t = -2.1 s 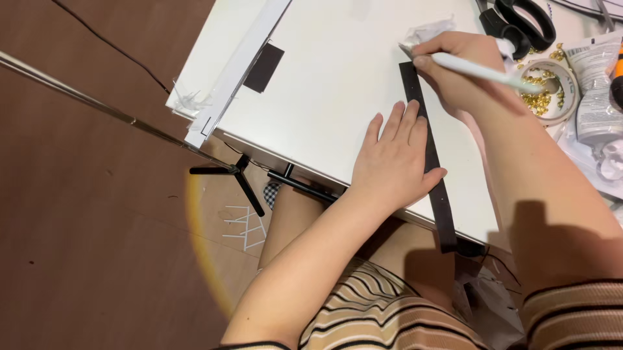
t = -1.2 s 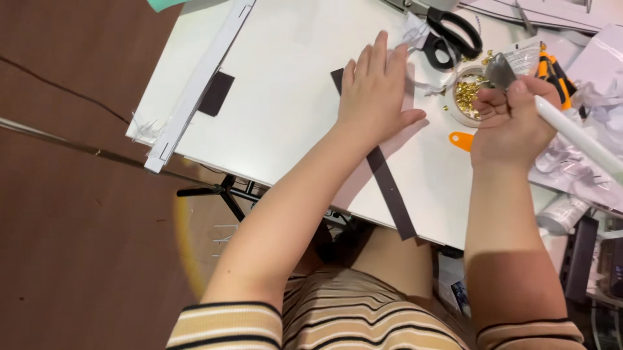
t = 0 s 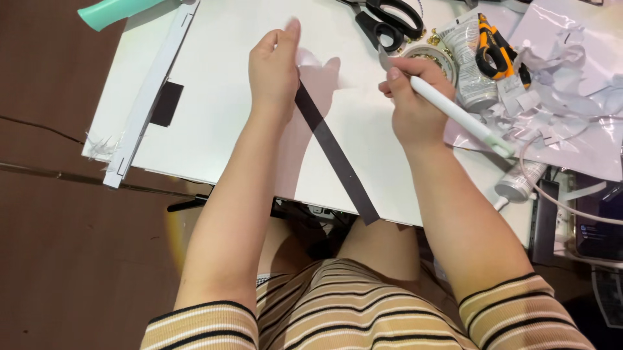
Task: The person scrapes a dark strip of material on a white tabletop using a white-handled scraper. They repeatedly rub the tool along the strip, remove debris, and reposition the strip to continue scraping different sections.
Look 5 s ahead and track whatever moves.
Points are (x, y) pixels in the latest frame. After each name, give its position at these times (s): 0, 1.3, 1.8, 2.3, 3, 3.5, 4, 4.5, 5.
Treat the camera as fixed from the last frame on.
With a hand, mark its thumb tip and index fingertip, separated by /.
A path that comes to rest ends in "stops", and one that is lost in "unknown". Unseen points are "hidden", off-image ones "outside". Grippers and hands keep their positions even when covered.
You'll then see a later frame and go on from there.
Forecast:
white-handled scraper: (448, 107) (443, 97) (421, 122) (463, 131) (452, 93) (454, 91) (448, 95) (443, 95) (434, 92)
bare dark strip: (333, 151) (333, 151) (333, 151) (333, 151) (327, 145) (250, 5) hidden hidden hidden
dark strip with white paper template: (153, 89) (153, 89) (153, 89) (153, 89) (153, 89) (153, 89) (153, 89) (153, 89) (170, 69)
left hand: (295, 20)/(278, 60) (351, 44)/(349, 22) unknown
right hand: (394, 69)/(394, 63) (382, 77)/(379, 75) (360, 95)/(362, 102) (380, 82)/(381, 84) (397, 66)/(394, 66) (394, 63)/(394, 63) (386, 68)/(384, 68) (381, 71)/(382, 70) (378, 72)/(377, 73)

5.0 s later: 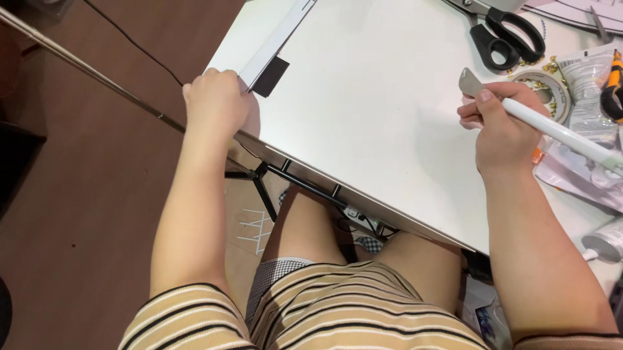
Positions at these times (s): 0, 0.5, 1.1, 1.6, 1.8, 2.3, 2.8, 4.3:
white-handled scraper: (545, 124) (548, 126) (414, 203) (353, 198) (407, 219) (468, 182) (480, 177) (406, 176)
dark strip with white paper template: hidden (245, 108) (245, 108) (317, 84) (347, 88) (364, 96) (361, 96) (359, 91)
dark strip with white paper template: (273, 47) (264, 54) (286, 57) (275, 58) (277, 61) (284, 67) (259, 60) (283, 62)
crumpled clear tape wad: hidden hidden hidden hidden hidden (242, 119) (200, 96) (196, 123)
left hand: (240, 93)/(234, 99) (247, 78)/(237, 69) (272, 85)/(270, 83) (252, 84)/(261, 81) (255, 76)/(263, 68) (241, 127)/(242, 107) (202, 93)/(202, 90) (190, 122)/(188, 117)
right hand: (485, 92)/(483, 92) (484, 91)/(481, 91) (365, 163)/(363, 155) (307, 154)/(319, 148) (358, 177)/(366, 173) (393, 191)/(395, 194) (394, 189)/(396, 193) (344, 184)/(350, 187)

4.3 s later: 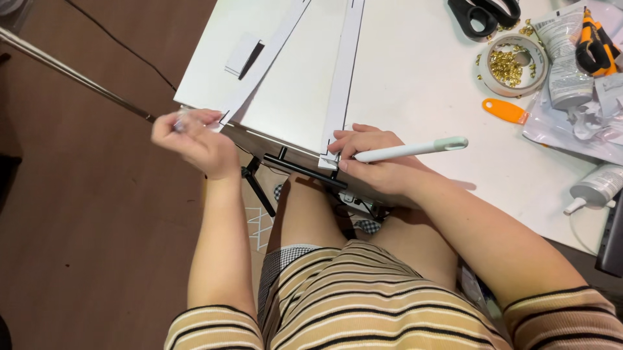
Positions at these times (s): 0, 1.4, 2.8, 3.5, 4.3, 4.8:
white-handled scraper: (399, 152) (404, 241) (409, 245) (467, 139) (454, 210) (432, 219)
dark strip with white paper template: (344, 73) (347, 72) (347, 72) (347, 72) (362, 69) (361, 67)
left hand: (178, 121)/(175, 117) outside outside (335, 134)/(345, 108) (375, 134)/(375, 103) (377, 136)/(377, 102)
right hand: (339, 167)/(345, 169) (362, 163)/(363, 165) (352, 167)/(350, 166) (395, 130)/(387, 122) (401, 177)/(398, 175) (390, 180)/(389, 174)

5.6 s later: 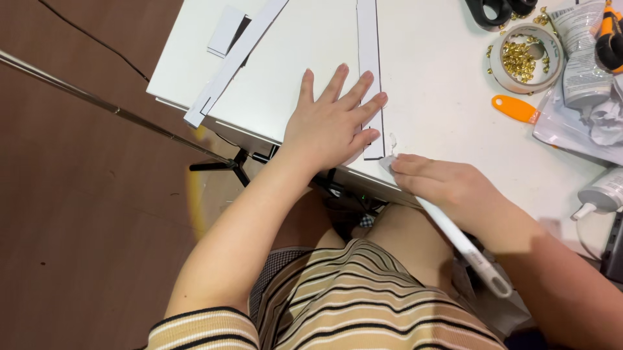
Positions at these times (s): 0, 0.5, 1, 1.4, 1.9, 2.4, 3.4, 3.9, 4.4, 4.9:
white-handled scraper: (453, 231) (418, 234) (475, 136) (469, 186) (421, 219) (437, 223) (379, 220) (490, 134) (426, 219) (420, 209)
left hand: (378, 133)/(383, 95) (377, 135)/(381, 94) (385, 139)/(382, 91) (370, 123)/(382, 93) (370, 124)/(382, 94) (370, 122)/(383, 93) (369, 118)/(382, 92) (381, 140)/(383, 92) (373, 139)/(382, 94) (370, 137)/(381, 94)
right hand: (413, 188)/(395, 179) (393, 179)/(380, 172) (395, 145)/(393, 142) (401, 170)/(392, 163) (390, 174)/(378, 165) (396, 190)/(380, 179) (375, 161)/(366, 159) (407, 143)/(405, 140) (402, 172)/(389, 164) (397, 156)/(386, 154)

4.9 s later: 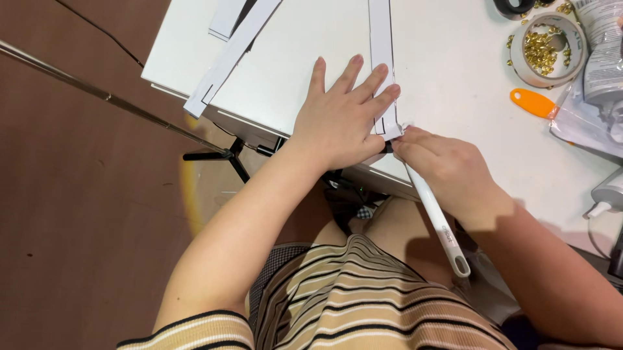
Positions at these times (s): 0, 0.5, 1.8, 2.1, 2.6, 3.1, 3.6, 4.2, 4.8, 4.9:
white-handled scraper: (433, 209) (496, 59) (449, 214) (464, 190) (535, 116) (457, 224) (458, 233) (454, 197) (430, 172) (438, 166)
dark strip with white paper template: (382, 51) (381, 47) (379, 52) (380, 54) (381, 54) (380, 63) (379, 60) (374, 40) (376, 45) (383, 42)
left hand: (383, 133)/(395, 87) (387, 113)/(394, 86) (401, 113)/(390, 110) (400, 107)/(390, 110) (409, 132)/(394, 118) (404, 118)/(398, 109) (404, 109)/(394, 100) (404, 106)/(394, 62) (403, 95)/(398, 69) (399, 91)/(401, 69)
right hand: (410, 153)/(399, 151) (413, 106)/(414, 107) (420, 171)/(406, 162) (413, 150)/(405, 137) (442, 133)/(437, 127) (412, 179)/(411, 173) (416, 188)/(415, 181) (424, 156)/(410, 147) (411, 128)/(396, 118) (410, 120)/(394, 114)

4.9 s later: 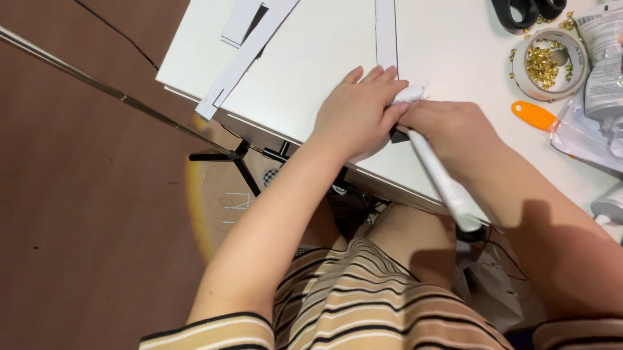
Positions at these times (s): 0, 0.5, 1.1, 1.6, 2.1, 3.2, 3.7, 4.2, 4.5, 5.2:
white-handled scraper: (438, 175) (458, 227) (471, 209) (449, 204) (457, 181) (447, 208) (440, 186) (474, 55) (448, 50) (476, 221)
dark strip with white paper template: (387, 53) (384, 64) (389, 87) (385, 79) (377, 85) (390, 83) (388, 78) (394, 82) (399, 97) (393, 87)
left hand: (402, 101)/(405, 80) (402, 74)/(386, 90) (398, 185)/(410, 166) (400, 185)/(409, 172) (396, 183)/(407, 170) (401, 184)/(407, 172) (398, 184)/(406, 170) (408, 193)/(403, 188) (408, 179)/(418, 172) (398, 153)/(406, 121)
right hand: (411, 130)/(396, 123) (418, 186)/(411, 175) (421, 172)/(414, 164) (411, 157)/(409, 155) (402, 134)/(401, 135) (406, 165)/(401, 160) (413, 148)/(395, 133) (418, 90)/(418, 93) (413, 79)/(412, 90) (422, 180)/(417, 176)

